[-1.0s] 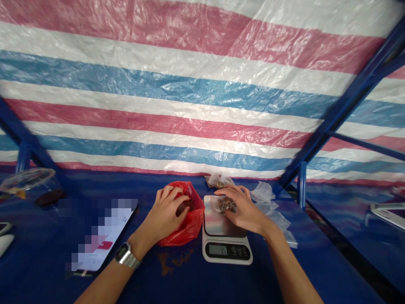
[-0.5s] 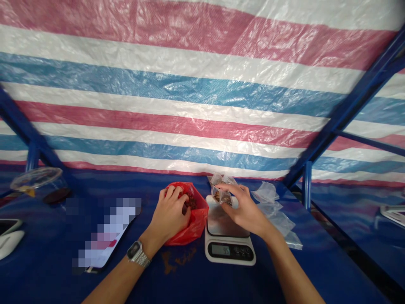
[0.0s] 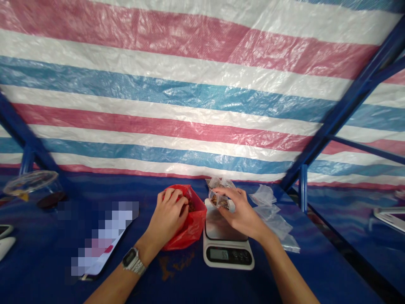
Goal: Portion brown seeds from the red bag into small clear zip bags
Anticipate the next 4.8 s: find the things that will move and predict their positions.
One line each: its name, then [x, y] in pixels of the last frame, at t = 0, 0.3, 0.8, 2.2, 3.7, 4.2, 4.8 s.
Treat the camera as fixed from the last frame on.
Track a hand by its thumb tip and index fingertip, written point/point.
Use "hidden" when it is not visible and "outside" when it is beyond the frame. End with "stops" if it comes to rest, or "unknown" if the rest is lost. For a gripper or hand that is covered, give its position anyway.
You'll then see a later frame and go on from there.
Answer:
small clear zip bag: [220, 199] [215, 203] [207, 212] [224, 210] hidden [178, 194] [171, 190]
small clear scoop cup: hidden hidden hidden hidden [183, 212] [184, 188] [187, 189]
left hand: [186, 204]/[188, 204] [186, 200]/[188, 200] [196, 205]/[200, 203] [177, 194]/[187, 193] unknown
right hand: [223, 206]/[213, 191] [219, 209]/[208, 196] [207, 216]/[197, 199] [237, 205]/[222, 195] [179, 217]/[175, 211] [188, 192]/[171, 183] [187, 195]/[182, 179]

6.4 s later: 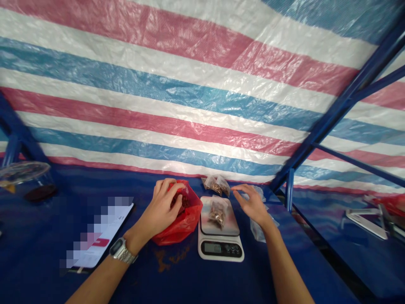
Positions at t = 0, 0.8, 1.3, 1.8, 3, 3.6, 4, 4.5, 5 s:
small clear zip bag: [217, 214] [218, 209] [191, 203] [189, 207] [187, 198] [214, 213] stops
left hand: [180, 194]/[186, 188] [176, 189]/[184, 189] [184, 193]/[193, 200] [190, 221]/[193, 214] [192, 213]/[193, 191] [181, 204]/[190, 189] [180, 201]/[189, 194] [181, 202]/[191, 197] [183, 204]/[193, 197]
right hand: [235, 190]/[231, 190] [224, 197]/[223, 198] [185, 189]/[185, 180] [183, 194]/[178, 196] [191, 193]/[188, 187] [219, 197]/[214, 191] [232, 191]/[222, 186] [229, 193]/[218, 188] [218, 195]/[217, 200]

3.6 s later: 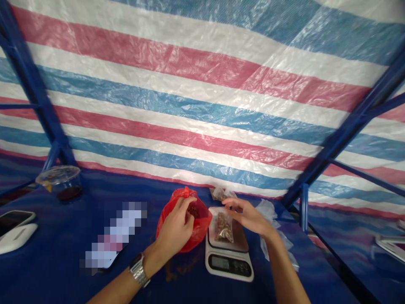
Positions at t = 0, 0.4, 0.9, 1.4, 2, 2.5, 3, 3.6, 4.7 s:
small clear zip bag: [223, 227] [223, 227] [223, 227] [223, 227] [205, 211] [203, 213] [203, 212] [203, 213] [246, 190]
left hand: [191, 214]/[199, 200] [189, 210]/[199, 204] [191, 212]/[200, 207] [192, 214]/[202, 208] [202, 209]/[207, 202] [201, 208]/[205, 201] [199, 204]/[204, 204] [196, 204]/[198, 204] [193, 211]/[197, 202]
right hand: [228, 210]/[223, 203] [241, 205]/[230, 199] [238, 206]/[226, 201] [226, 208]/[226, 212] [212, 201]/[212, 192] [209, 198]/[206, 203] [208, 197]/[205, 204] [203, 201]/[201, 206] [253, 185]/[249, 184]

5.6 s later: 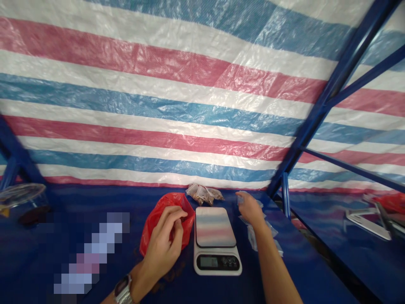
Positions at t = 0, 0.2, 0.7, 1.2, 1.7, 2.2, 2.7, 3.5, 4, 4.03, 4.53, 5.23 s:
small clear zip bag: [244, 201] [239, 192] [193, 212] [188, 207] [156, 194] [159, 197] [163, 202] [149, 190] [164, 209] [164, 208] [162, 201] [162, 195]
small clear scoop cup: hidden hidden hidden hidden [166, 226] [170, 225] [173, 221] [176, 217] [179, 215] [179, 214] [181, 212] [184, 199]
left hand: [178, 221]/[187, 217] [186, 213]/[192, 207] [196, 217]/[198, 199] [195, 217]/[194, 199] [169, 189]/[171, 200] [169, 194]/[169, 200] [171, 202]/[171, 203] [156, 188]/[156, 183] [165, 218]/[163, 202] [165, 217]/[164, 201] [166, 213]/[168, 202] [162, 201]/[169, 193]
right hand: [240, 204]/[236, 194] [232, 187]/[232, 186] [192, 206]/[193, 212] [195, 202]/[196, 203] [171, 234]/[168, 233] [178, 234]/[177, 245] [180, 221]/[173, 218] [178, 221]/[170, 215] [186, 218]/[175, 210] [185, 218]/[175, 210] [182, 217]/[175, 212] [187, 204]/[184, 198]

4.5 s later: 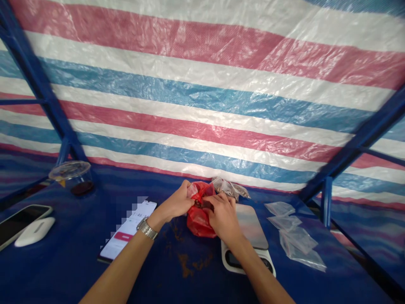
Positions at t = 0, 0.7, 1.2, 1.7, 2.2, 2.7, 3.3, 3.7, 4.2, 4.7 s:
small clear zip bag: [192, 190] [195, 184] [207, 198] [203, 196] [194, 192] [191, 194] [182, 189] [182, 186] [179, 181] [199, 190]
small clear scoop cup: [206, 203] [213, 191] [215, 197] [217, 191] [209, 205] [204, 207] [198, 210] [196, 212] [194, 205] [206, 189]
red plastic bag of brown seeds: [201, 212] [202, 215] [202, 215] [202, 215] [202, 215] [197, 216] [191, 222] stops
left hand: [193, 202]/[194, 192] [190, 189]/[196, 183] [211, 203]/[215, 195] [213, 197]/[210, 194] [196, 192]/[192, 192] [195, 195]/[192, 196] [185, 189]/[184, 189] [184, 188]/[182, 186] [187, 179]/[179, 178] [207, 196]/[207, 185]
right hand: [207, 208]/[201, 202] [216, 197]/[213, 189] [219, 201]/[210, 191] [224, 198]/[215, 188] [217, 211]/[202, 205] [212, 203]/[200, 200] [205, 214]/[192, 210] [201, 218]/[184, 213] [200, 210]/[193, 197] [212, 196]/[202, 186]

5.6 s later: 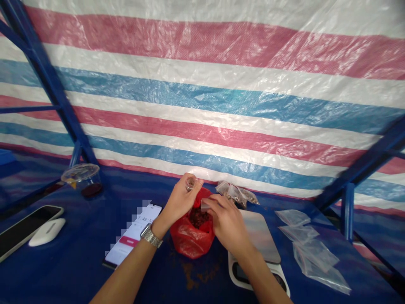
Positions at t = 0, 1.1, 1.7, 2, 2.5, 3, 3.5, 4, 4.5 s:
small clear zip bag: [190, 183] [190, 194] [190, 190] [190, 188] [203, 195] [207, 197] [208, 200] [200, 191] [199, 200]
small clear scoop cup: [206, 205] [204, 211] [197, 220] [202, 211] [211, 196] [211, 194] [214, 200] [218, 190] [202, 218]
red plastic bag of brown seeds: [194, 227] [196, 227] [193, 228] [196, 224] [202, 220] stops
left hand: [201, 181]/[198, 186] [194, 196]/[193, 192] [196, 190]/[193, 188] [197, 187]/[194, 186] [207, 197]/[205, 189] [211, 200]/[210, 192] [214, 201]/[211, 196] [208, 192]/[207, 191] [202, 204]/[203, 202]
right hand: [214, 209]/[202, 200] [213, 212]/[200, 208] [208, 222]/[193, 215] [208, 214]/[200, 207] [214, 201]/[207, 190] [218, 205]/[203, 194] [220, 205]/[206, 195] [221, 199]/[219, 189] [209, 222]/[202, 218]

